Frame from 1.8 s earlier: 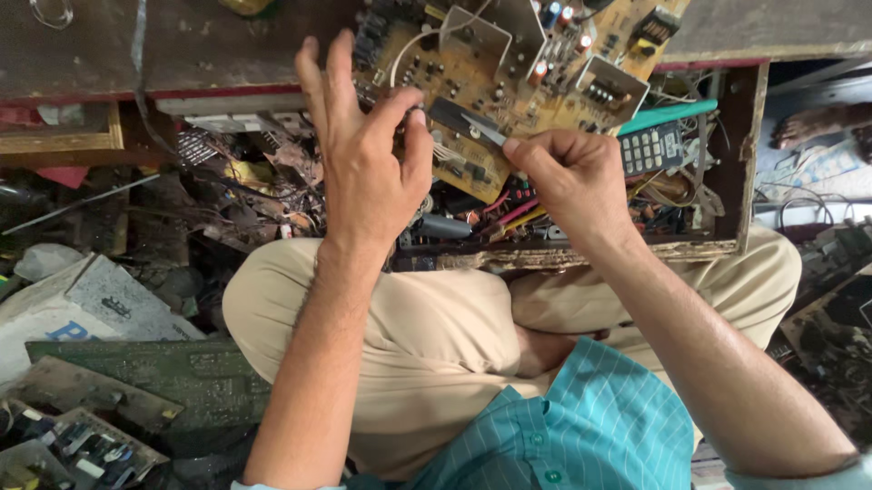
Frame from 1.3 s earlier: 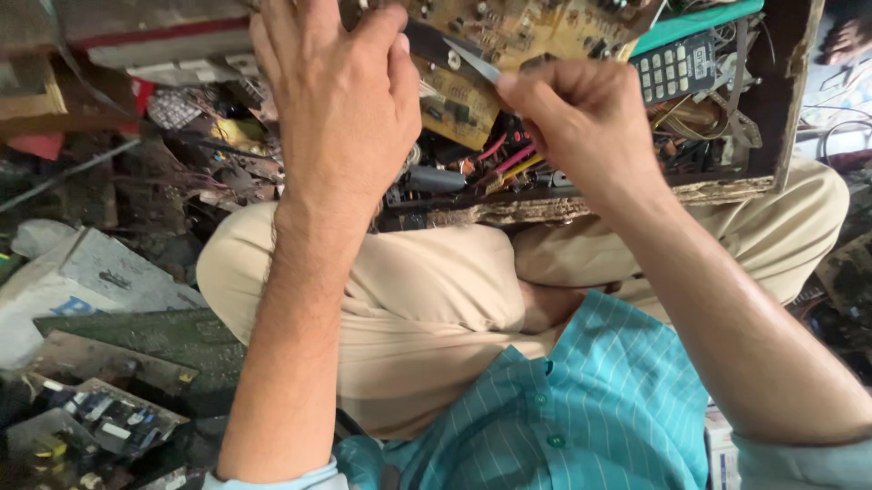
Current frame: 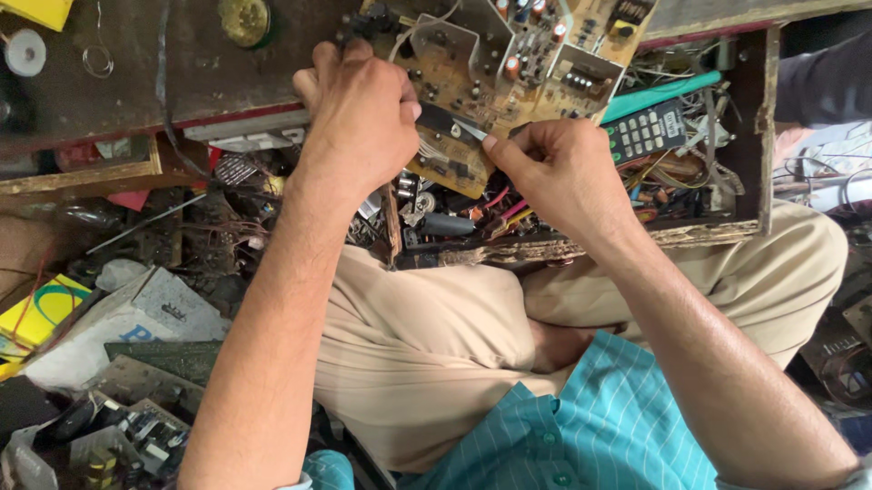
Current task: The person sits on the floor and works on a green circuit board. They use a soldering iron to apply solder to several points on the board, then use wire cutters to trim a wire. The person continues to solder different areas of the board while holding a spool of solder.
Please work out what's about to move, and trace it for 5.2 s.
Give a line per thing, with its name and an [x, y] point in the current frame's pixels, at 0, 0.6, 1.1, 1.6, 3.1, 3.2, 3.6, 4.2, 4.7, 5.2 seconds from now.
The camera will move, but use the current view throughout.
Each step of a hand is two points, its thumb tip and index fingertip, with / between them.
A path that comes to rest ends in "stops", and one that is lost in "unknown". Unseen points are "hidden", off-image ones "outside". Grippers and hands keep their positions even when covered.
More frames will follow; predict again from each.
large green and tan circuit board: [501, 52] [496, 52] [495, 51] [496, 54] [498, 57] [498, 57] [497, 58] [498, 71] [520, 102] [613, 23]
wooden tool drawer: [586, 163] [586, 163] [586, 163] [586, 163] [586, 163] [586, 163] [586, 163] [586, 163] [586, 163] [545, 180]
black rectangular IC chip: [444, 124] [444, 124] [444, 124] [444, 124] [444, 124] [444, 124] [444, 124] [485, 135] [579, 159] hidden
left hand: [409, 114]/[409, 105] [407, 114]/[406, 112] [412, 112]/[401, 106] [414, 115]/[399, 107] [416, 110]/[392, 82] [417, 111]/[393, 89] [416, 115]/[402, 113] [335, 130]/[341, 145] [423, 270]/[434, 258] [520, 326]/[489, 299]
right hand: [493, 144]/[509, 165] [491, 146]/[514, 170] [492, 146]/[509, 168] [490, 142]/[506, 161] [489, 142]/[504, 163] [491, 142]/[505, 163] [500, 155]/[511, 174] [510, 240]/[526, 181] [445, 287]/[451, 194] [624, 322]/[670, 111]

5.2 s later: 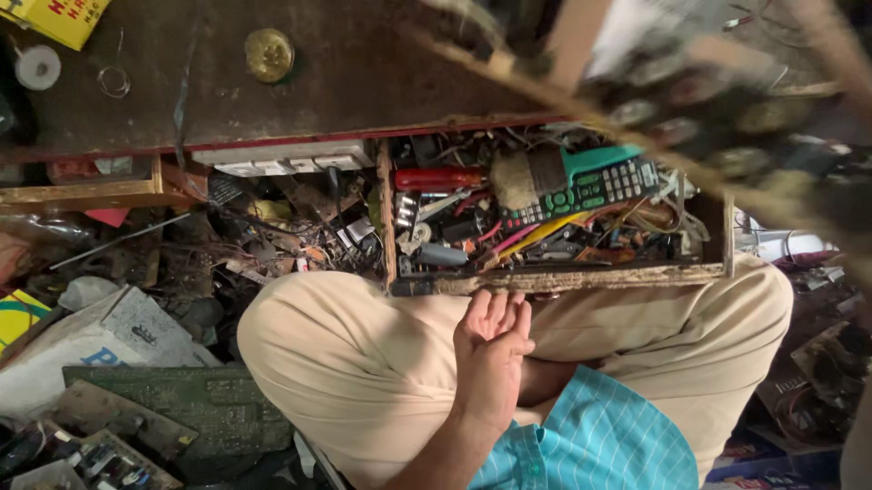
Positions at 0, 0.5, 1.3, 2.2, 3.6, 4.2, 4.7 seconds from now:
large green and tan circuit board: [668, 88] [620, 284] [498, 43] [560, 232] [552, 165] [503, 60] [490, 71]
wooden tool drawer: [556, 211] [660, 164] [618, 151] stops
left hand: [527, 345]/[498, 318] [449, 215]/[460, 214] [412, 75]/[423, 75] [433, 311]/[410, 249] [425, 255]/[423, 217] [400, 94]/[413, 100] [396, 103]/[419, 100]
right hand: [669, 324]/[703, 159] [660, 243]/[599, 187] unknown

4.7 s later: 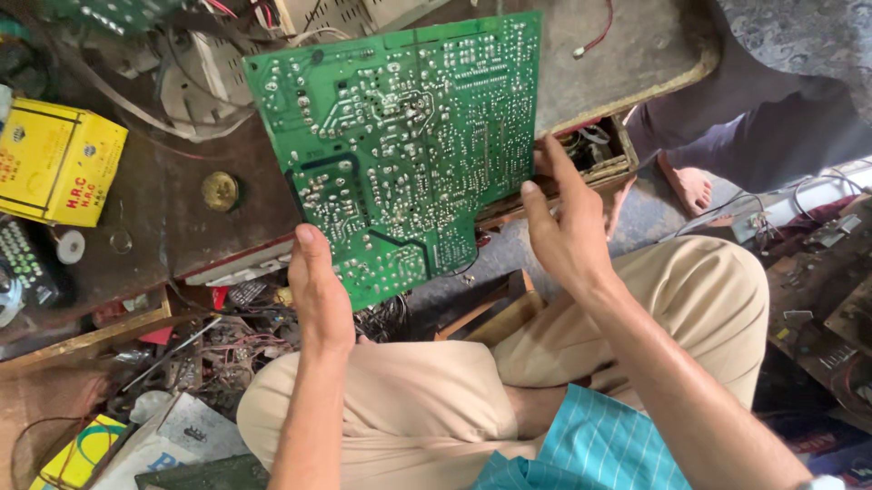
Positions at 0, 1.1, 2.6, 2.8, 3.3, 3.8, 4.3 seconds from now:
large green and tan circuit board: [402, 152] [389, 128] [391, 155] stops
small white spool of wire: [69, 246] [69, 246] [69, 246] [69, 246] [95, 275] [162, 289] [208, 267]
yellow-handled soldering iron: hidden hidden hidden hidden [498, 253] [565, 331] [307, 302]
left hand: [296, 229]/[332, 207] [308, 238]/[321, 214] outside [18, 333]/outside [95, 272]/[73, 279] [147, 286]/[146, 278] [187, 259]/[200, 251]
right hand: [535, 184]/[556, 132] [561, 139]/[589, 55] [475, 219]/[471, 204] [464, 222]/[463, 208] [492, 239]/[486, 243] [569, 355]/[542, 353] [334, 348]/[335, 302]

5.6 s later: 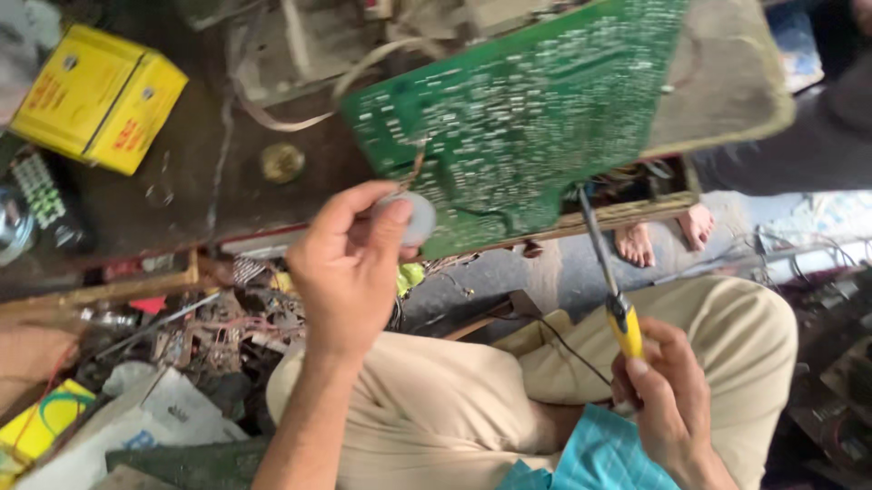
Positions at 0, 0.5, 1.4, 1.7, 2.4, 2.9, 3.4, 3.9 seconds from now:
large green and tan circuit board: [518, 125] [534, 111] [508, 117] stops
small white spool of wire: [407, 219] [581, 150] [580, 157] [597, 162] [591, 145] stops
yellow-handled soldering iron: [623, 318] [705, 282] [703, 226] [703, 216] [680, 218] [679, 213] [691, 203] [708, 224]
left hand: [394, 203]/[385, 189] [611, 137]/[599, 126] [603, 139]/[593, 134] [614, 148]/[607, 143] [612, 136]/[603, 136] [604, 136]/[593, 140] [608, 139]/[594, 143] [601, 143]/[592, 150]
right hand: [639, 363]/[633, 326] [703, 313]/[709, 290] [703, 253]/[722, 226] [705, 245]/[723, 219] [692, 250]/[704, 222] [689, 245]/[699, 216] [704, 233]/[710, 201] [723, 253]/[734, 222]

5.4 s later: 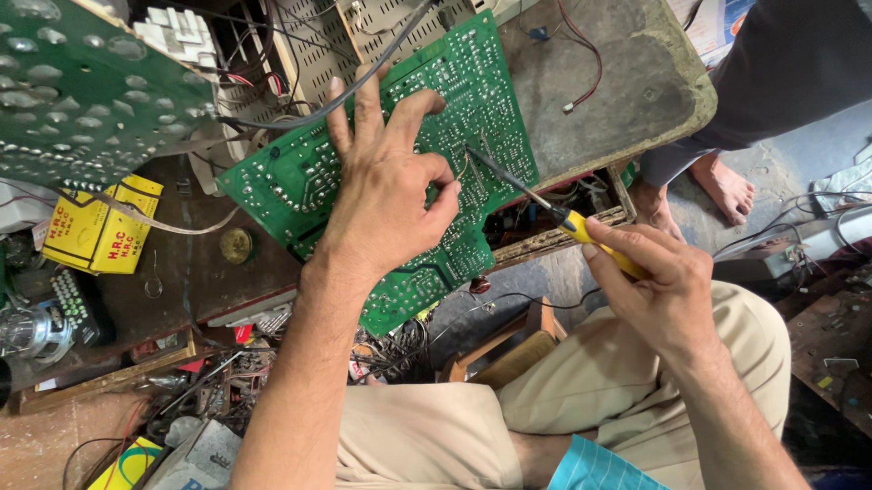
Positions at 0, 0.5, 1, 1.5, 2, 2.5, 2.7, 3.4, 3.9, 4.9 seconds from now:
yellow-handled soldering iron: [574, 223] [576, 221] [569, 221] [572, 225] [573, 226] [571, 224] [566, 225] [622, 249] [599, 237] [582, 235]
right hand: [593, 250]/[592, 221] [597, 247]/[597, 217] [591, 247]/[592, 220] [591, 251]/[593, 223] [593, 247]/[595, 221] [591, 247]/[592, 221] [585, 250]/[586, 222] [641, 282]/[650, 250] [615, 271]/[628, 236] [596, 265]/[604, 233]

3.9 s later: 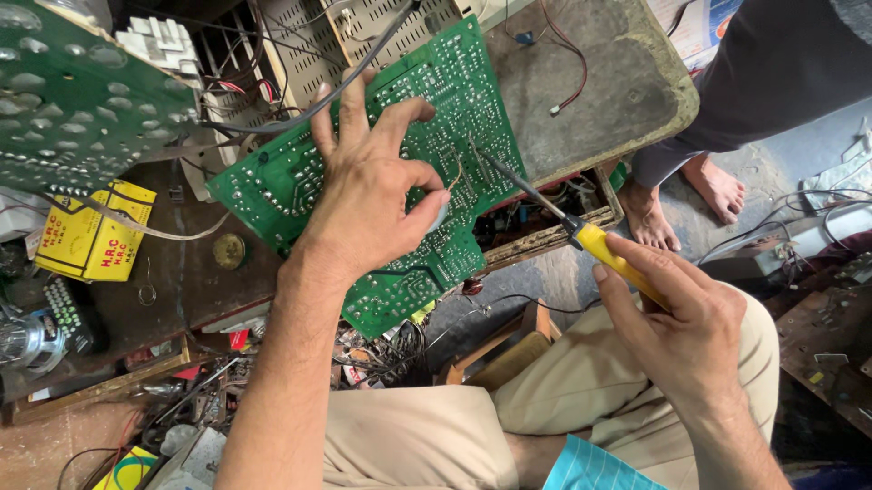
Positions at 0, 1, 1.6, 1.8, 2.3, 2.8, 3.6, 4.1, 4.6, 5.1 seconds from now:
large green and tan circuit board: [383, 174] [384, 176] [386, 174] [386, 175] [387, 177] [386, 173] [366, 205] [366, 205] [385, 216] [277, 369]
small white spool of wire: [433, 212] [424, 206] [424, 205] [424, 205] [439, 214] [426, 216] [189, 287] [77, 321] stops
yellow-handled soldering iron: [589, 238] [572, 237] [554, 243] [552, 243] [572, 254] [636, 336] hidden hidden hidden hidden
left hand: [442, 202]/[434, 203] [436, 195]/[427, 203] [434, 191]/[427, 200] [435, 192]/[428, 201] [439, 198]/[427, 207] [426, 209]/[405, 219] [122, 320]/[86, 316] [267, 297]/[233, 279] [341, 293]/[303, 252] [303, 312]/[305, 279]
right hand: [605, 272]/[616, 236] [586, 266]/[593, 234] [570, 273]/[574, 241] [567, 273]/[571, 244] [583, 282]/[593, 257] [593, 390]/[625, 340] [492, 259]/[491, 259] [556, 262]/[556, 263] [546, 231]/[542, 220] [384, 476]/[376, 481]

